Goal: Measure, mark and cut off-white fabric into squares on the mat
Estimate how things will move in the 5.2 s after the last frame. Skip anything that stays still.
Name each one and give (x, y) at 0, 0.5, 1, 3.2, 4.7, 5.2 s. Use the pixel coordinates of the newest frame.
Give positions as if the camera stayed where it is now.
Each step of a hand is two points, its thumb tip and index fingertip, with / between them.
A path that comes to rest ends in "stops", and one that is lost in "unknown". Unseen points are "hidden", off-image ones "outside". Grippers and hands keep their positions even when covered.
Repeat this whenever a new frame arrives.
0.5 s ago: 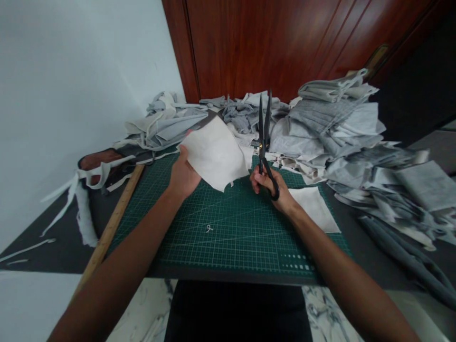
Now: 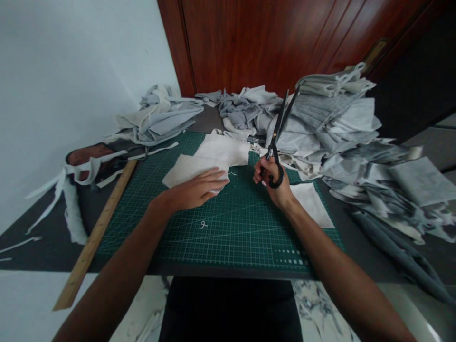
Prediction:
large black tailor's scissors: (273, 145) (282, 142) (280, 142) (181, 228) (249, 154) (233, 167)
off-white rectangular fabric piece: (194, 173) (184, 148) (153, 190) (205, 196) stops
wooden ruler: (105, 218) (105, 218) (105, 218) (99, 205) (211, 147) (211, 160)
left hand: (219, 192)/(230, 184) (170, 149)/(177, 139) (173, 210)/(187, 189) (92, 231)/(90, 233) (213, 145)/(212, 163) (215, 154)/(219, 171)
right hand: (260, 159)/(262, 164) (265, 156)/(267, 161) (265, 156)/(265, 160) (211, 232)/(205, 224) (243, 175)/(253, 175) (238, 190)/(243, 181)

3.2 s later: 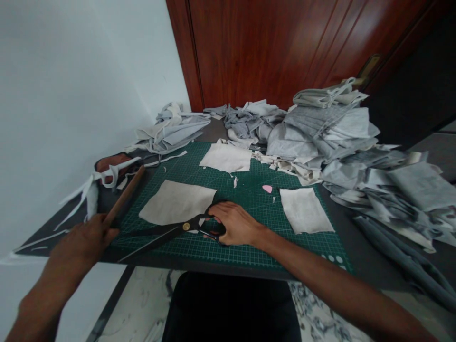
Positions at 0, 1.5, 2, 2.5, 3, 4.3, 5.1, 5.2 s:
large black tailor's scissors: (187, 226) (250, 160) (236, 172) (241, 165) (250, 163) (245, 162) (284, 152) (281, 150)
wooden ruler: (120, 204) (216, 154) (215, 165) (211, 162) (204, 155) (175, 136) (197, 188) (197, 190)
left hand: (113, 225)/(111, 228) (217, 152)/(216, 168) (219, 160)/(222, 175) (215, 164)/(216, 159) (215, 163)/(211, 154) (197, 147)/(197, 146) (197, 187)/(198, 190) (197, 190)/(201, 188)
right hand: (214, 232)/(208, 223) (244, 179)/(253, 179) (240, 193)/(244, 185) (244, 187)/(247, 180) (244, 179)/(251, 177) (244, 181)/(249, 177) (266, 164)/(271, 166) (263, 165)/(268, 166)

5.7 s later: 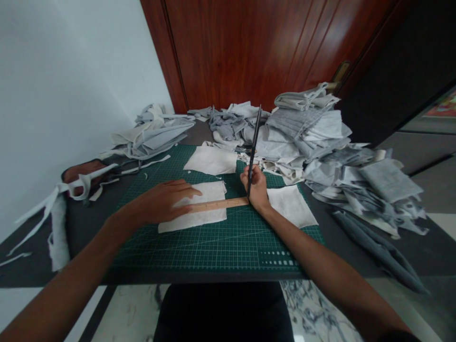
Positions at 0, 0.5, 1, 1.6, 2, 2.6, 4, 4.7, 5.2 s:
large black tailor's scissors: (252, 158) (228, 166) (232, 163) (238, 161) (250, 158) (250, 165) stops
off-white rectangular fabric piece: (194, 206) (194, 206) (194, 206) (194, 206) (194, 206) (194, 219) (190, 221) (194, 215) (201, 206)
wooden ruler: (189, 209) (184, 207) (182, 204) (182, 202) (182, 201) (182, 216) (177, 223) (180, 212) (187, 202)
pink tailor's chalk: hidden hidden hidden hidden (253, 189) (253, 189) (231, 198) (231, 188) (221, 195)
left hand: (194, 207)/(201, 201) (207, 206)/(215, 201) (203, 204)/(212, 192) (197, 203)/(205, 195) (196, 203)/(203, 196) (197, 214)/(201, 209) (196, 218)/(200, 212) (202, 209)/(203, 206) (208, 206)/(212, 199)
right hand: (241, 174)/(245, 173) (230, 188)/(235, 183) (231, 186)/(236, 181) (245, 182)/(249, 174) (257, 180)/(260, 170) (254, 179)/(250, 174) (229, 198)/(233, 199) (226, 190)/(230, 189) (219, 196)/(220, 195)

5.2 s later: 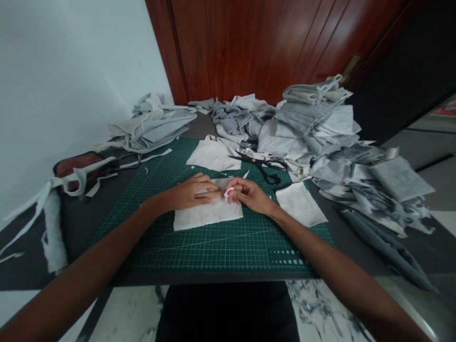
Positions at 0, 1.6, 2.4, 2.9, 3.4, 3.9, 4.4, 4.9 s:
pink tailor's chalk: (229, 192) (199, 202) (183, 205) (181, 206) (188, 203) (204, 201) (234, 195) (252, 187)
left hand: (214, 203)/(217, 196) (196, 201)/(198, 198) (190, 201)/(191, 200) (191, 201)/(190, 200) (193, 199)/(189, 201) (194, 198)/(196, 200) (194, 197)/(197, 200) (198, 197)/(199, 197)
right hand: (228, 193)/(228, 192) (195, 206)/(199, 205) (179, 208)/(178, 209) (177, 209)/(178, 210) (185, 206)/(185, 208) (203, 204)/(201, 204) (232, 197)/(231, 198) (249, 188)/(249, 188)

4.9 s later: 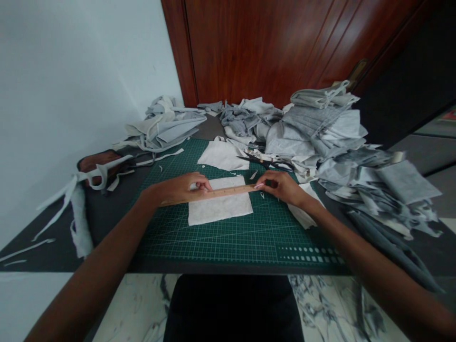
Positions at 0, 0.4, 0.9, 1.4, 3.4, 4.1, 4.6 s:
large black tailor's scissors: (264, 162) (264, 162) (263, 162) (264, 162) (271, 164) (288, 146) (247, 187)
off-white rectangular fabric piece: (219, 199) (219, 199) (219, 199) (219, 199) (203, 163) (221, 179) (180, 142)
wooden ruler: (211, 195) (208, 192) (198, 180) (182, 174) stops
left hand: (209, 193)/(209, 193) (205, 195)/(207, 190) (197, 182)/(196, 181) (193, 168)/(198, 164) (186, 147)/(193, 155) (209, 162)/(212, 173) (151, 138)/(169, 136)
right hand: (257, 186)/(257, 187) (270, 166)/(268, 162) (277, 170)/(277, 166) (278, 172)/(279, 163) (281, 182)/(283, 177) (282, 170)/(277, 169) (268, 205)/(256, 218)

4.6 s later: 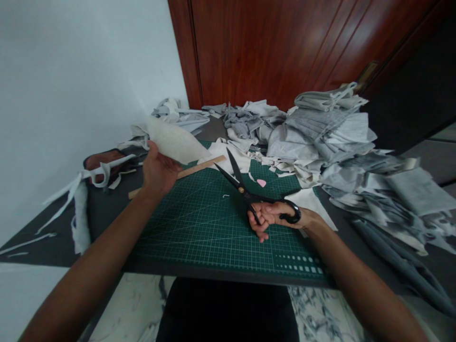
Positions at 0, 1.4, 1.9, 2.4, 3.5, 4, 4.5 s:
large black tailor's scissors: (242, 191) (232, 194) (228, 194) stops
off-white rectangular fabric piece: (178, 143) (190, 156) (191, 158) (194, 160) (194, 160) (192, 158) hidden
left hand: (151, 138)/(169, 137) (184, 146)/(194, 152) (182, 152)/(193, 153) stops
right hand: (265, 210)/(253, 223) (250, 221)/(243, 225) (245, 222)/(242, 225) (245, 225)/(239, 227) (241, 223)/(239, 228) (240, 226)/(239, 228) (238, 227)/(239, 229)

